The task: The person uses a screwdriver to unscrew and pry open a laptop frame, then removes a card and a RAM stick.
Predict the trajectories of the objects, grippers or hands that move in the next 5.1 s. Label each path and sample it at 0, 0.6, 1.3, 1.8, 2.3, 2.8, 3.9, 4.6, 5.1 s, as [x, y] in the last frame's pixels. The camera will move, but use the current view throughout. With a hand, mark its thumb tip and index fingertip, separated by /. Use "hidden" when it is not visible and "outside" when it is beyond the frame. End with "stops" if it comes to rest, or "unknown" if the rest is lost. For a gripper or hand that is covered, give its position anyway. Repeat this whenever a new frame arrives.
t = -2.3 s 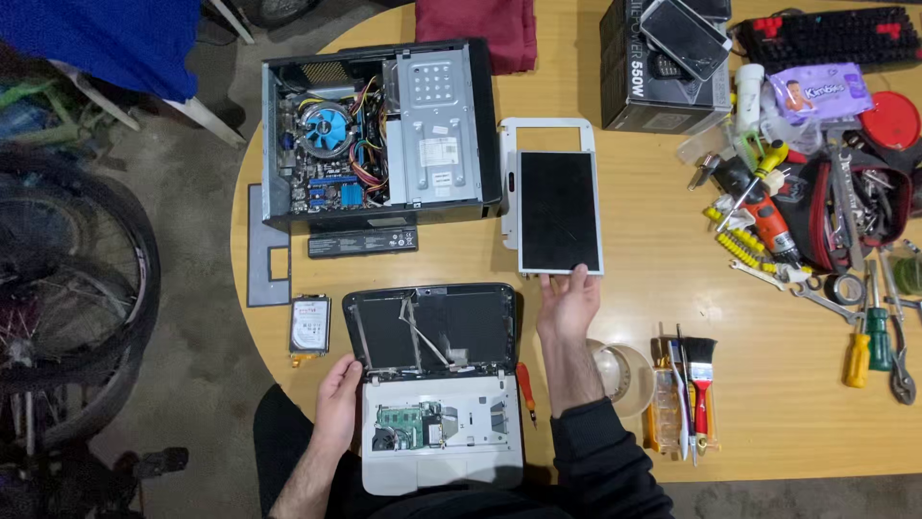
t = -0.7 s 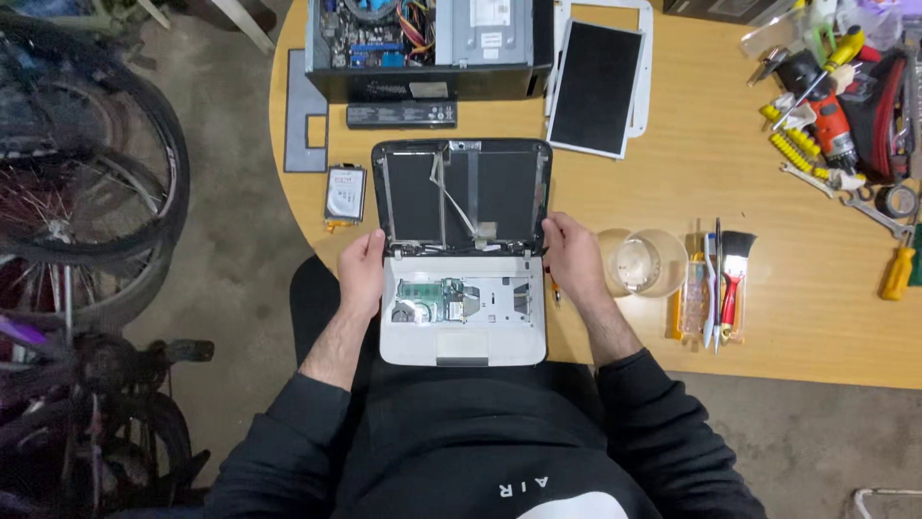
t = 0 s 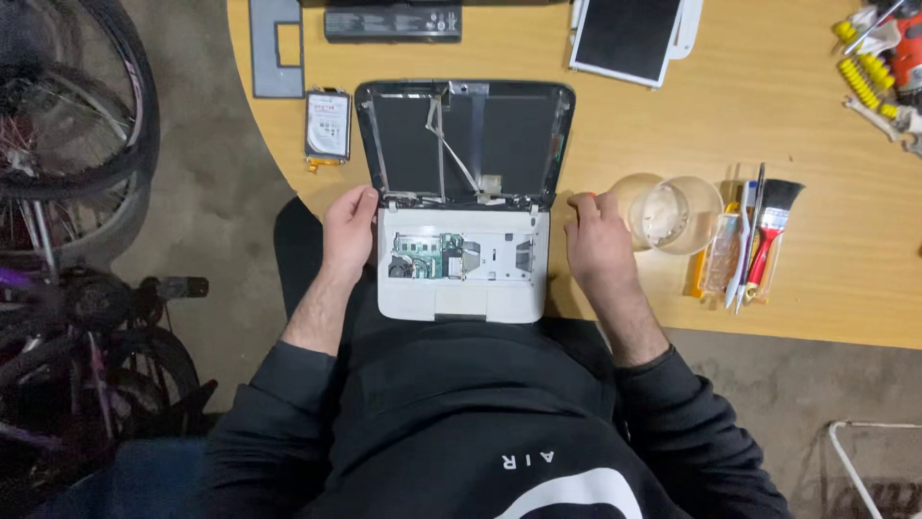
orange-red screwdriver: [574, 228] [589, 222] [607, 237] [588, 241] [596, 239] [604, 234] [513, 262] [489, 253] [482, 252]
left hand: [371, 195]/[380, 188] [377, 256]/[371, 233] [376, 241]/[374, 230] [382, 239]/[377, 232] [383, 244]/[379, 236] [385, 266]/[383, 240] [454, 287]/[460, 263] [455, 278]/[459, 260] [456, 279]/[464, 257]
right hand: [570, 223]/[571, 205] [582, 244]/[601, 178] [601, 259]/[613, 209] [575, 259]/[582, 225] [574, 252]/[586, 226] [575, 249]/[592, 225] [499, 275]/[495, 261] [484, 259]/[483, 255] [482, 257]/[482, 258]

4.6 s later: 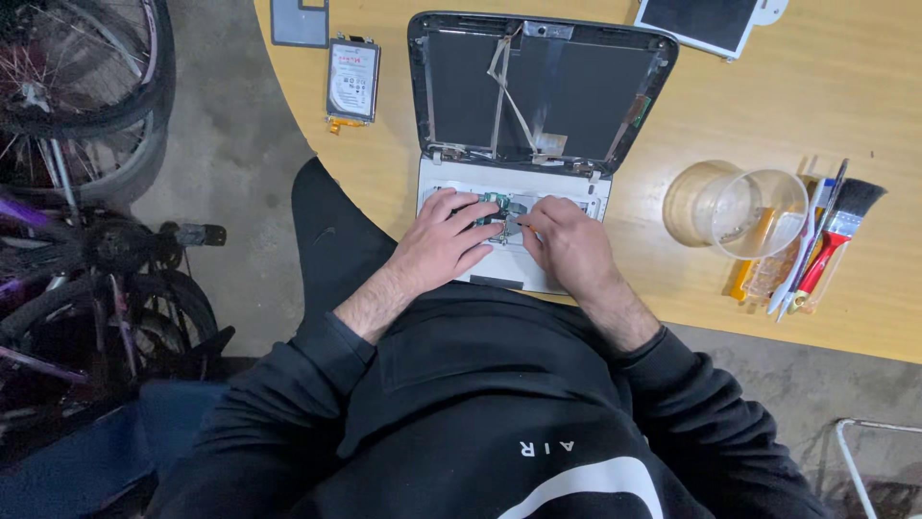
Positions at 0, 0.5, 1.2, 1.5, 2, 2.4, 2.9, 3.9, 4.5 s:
left hand: [495, 245]/[500, 227] [494, 246]/[505, 224] [494, 245]/[506, 224] [494, 246]/[506, 224] [490, 243]/[500, 212] [491, 244]/[500, 227] [494, 245]/[509, 220] [493, 263]/[495, 226] [494, 265]/[498, 233]

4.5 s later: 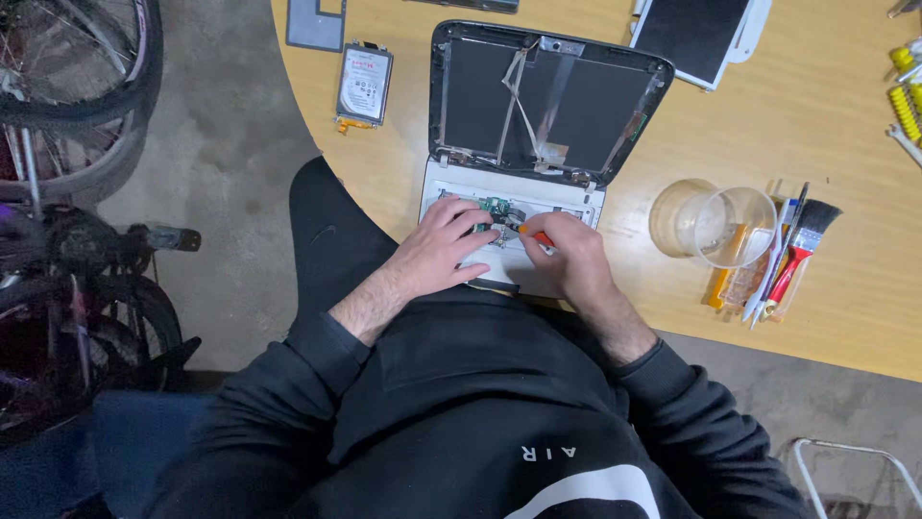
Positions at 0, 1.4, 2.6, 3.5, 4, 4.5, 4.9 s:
orange-red screwdriver: [536, 235] [499, 219] [509, 219] [536, 232] [546, 253] [546, 254] [550, 243]
left hand: [490, 267]/[496, 235] [490, 266]/[497, 236] [489, 266]/[498, 236] [487, 265]/[495, 238] [501, 246]/[502, 241] [500, 242]/[498, 242] [503, 238]/[501, 235]
right hand: [526, 233]/[524, 234] [507, 224]/[510, 219] [514, 221]/[505, 204] [526, 236]/[527, 221] [528, 255]/[534, 248] [530, 255]/[532, 248] [528, 253]/[523, 238]

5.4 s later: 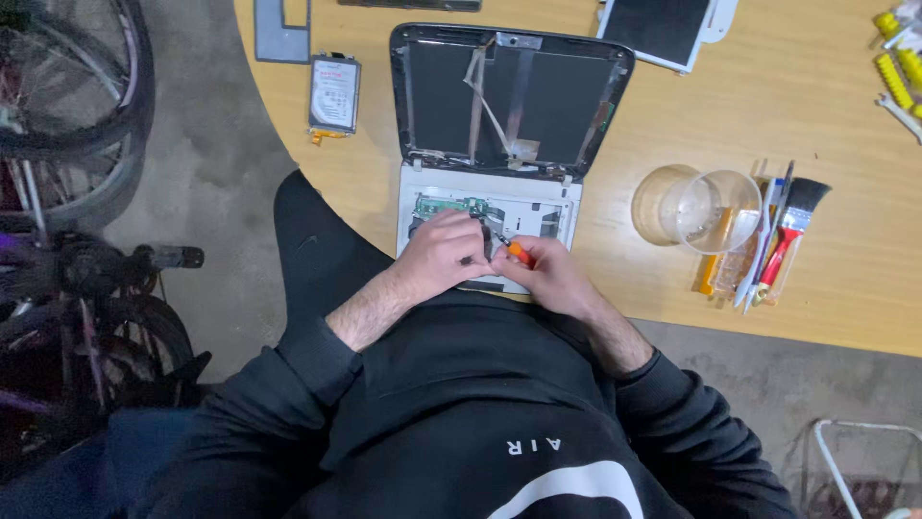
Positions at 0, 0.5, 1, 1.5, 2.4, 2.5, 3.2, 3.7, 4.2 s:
orange-red screwdriver: [516, 251] [742, 242] [644, 229] [515, 224] stops
small wireless card: hidden [477, 232] [477, 232] [477, 232] [477, 232] [477, 232] [478, 242] [455, 231] hidden
left hand: [501, 263]/[479, 260] [475, 255]/[460, 258] [467, 238]/[472, 223] [465, 244]/[468, 221] [464, 242]/[469, 220] [462, 242]/[471, 227] [476, 253]/[473, 232] [453, 236]/[449, 211] [333, 139]/[327, 125]
right hand: [496, 268]/[499, 268] [727, 226]/[716, 242] [648, 236]/[639, 211] [498, 219]/[507, 243] [493, 229]/[493, 241] [489, 236]/[493, 242] [493, 234]/[499, 259] [478, 236]/[479, 245] [489, 234]/[482, 234]

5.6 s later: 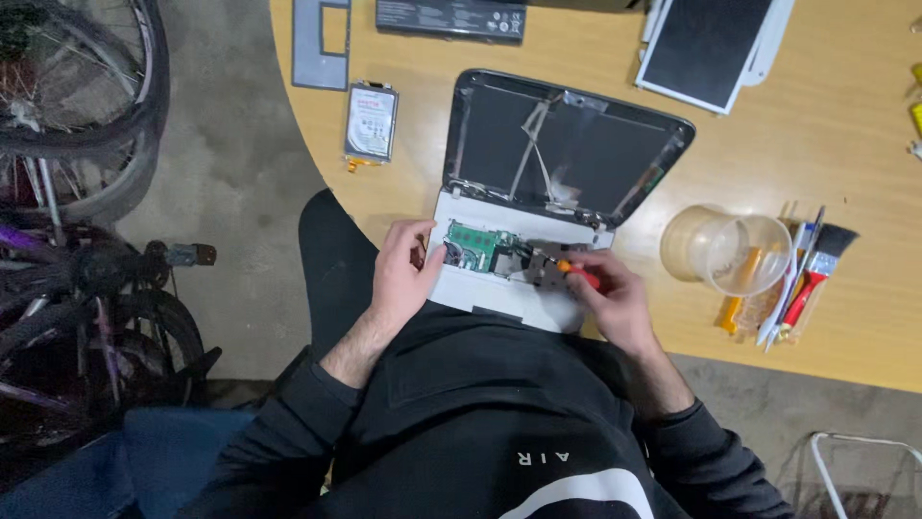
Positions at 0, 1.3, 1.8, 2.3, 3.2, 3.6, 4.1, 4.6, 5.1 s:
orange-red screwdriver: [579, 274] [654, 271] [654, 266] [656, 253] [626, 247] [661, 244] [647, 254] [640, 251] [629, 254]
left hand: [440, 247]/[432, 225] [448, 251]/[432, 217] [483, 273]/[468, 218] [530, 308]/[541, 229] [525, 306]/[548, 239] stops
right hand: [568, 277]/[571, 254] [662, 262]/[656, 266] [657, 263]/[650, 253] [652, 247]/[652, 241] [611, 232]/[626, 245] [648, 225]/[654, 235] [633, 241]/[650, 247] [624, 244]/[622, 236] [620, 250]/[618, 243]

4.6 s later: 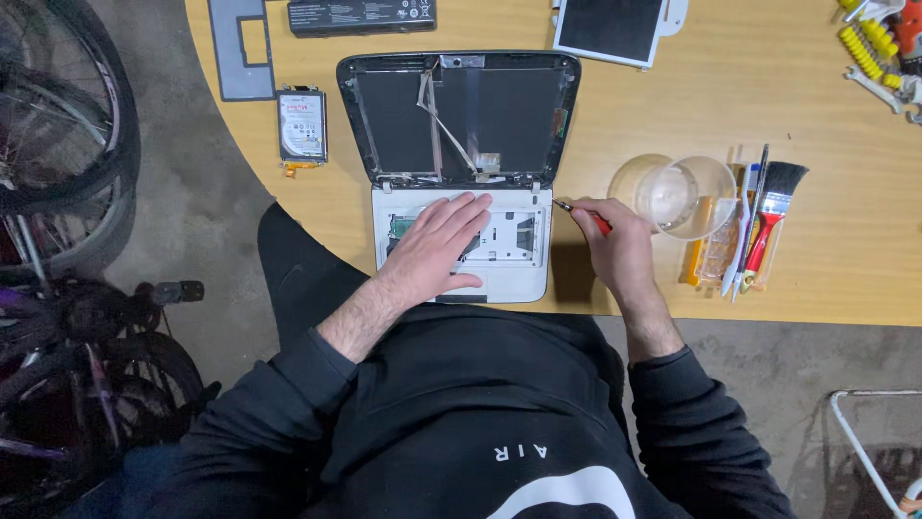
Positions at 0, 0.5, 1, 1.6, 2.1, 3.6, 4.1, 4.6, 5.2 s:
partly disassembled white laptop: [461, 187] [461, 187] [459, 187] [458, 187] [460, 187] [451, 169] [453, 170] [436, 163] [436, 166]
orange-red screwdriver: [591, 218] [580, 222] [564, 235] [574, 239] [582, 242] [573, 238] [582, 249] [568, 260] [561, 244]
left hand: [480, 285]/[489, 213] [480, 285]/[490, 211] [480, 285]/[489, 213] [482, 285]/[488, 214] [481, 286]/[489, 215] [497, 261]/[487, 194] [501, 294]/[506, 234] [522, 263]/[519, 204] [525, 262]/[520, 202]
right hand: [575, 213]/[571, 205] [571, 220]/[568, 213] [562, 244]/[560, 236] [563, 238]/[562, 247] [564, 245]/[560, 236] [574, 241]/[577, 247] [578, 255]/[574, 245] [564, 266]/[564, 259] [568, 250]/[569, 252]

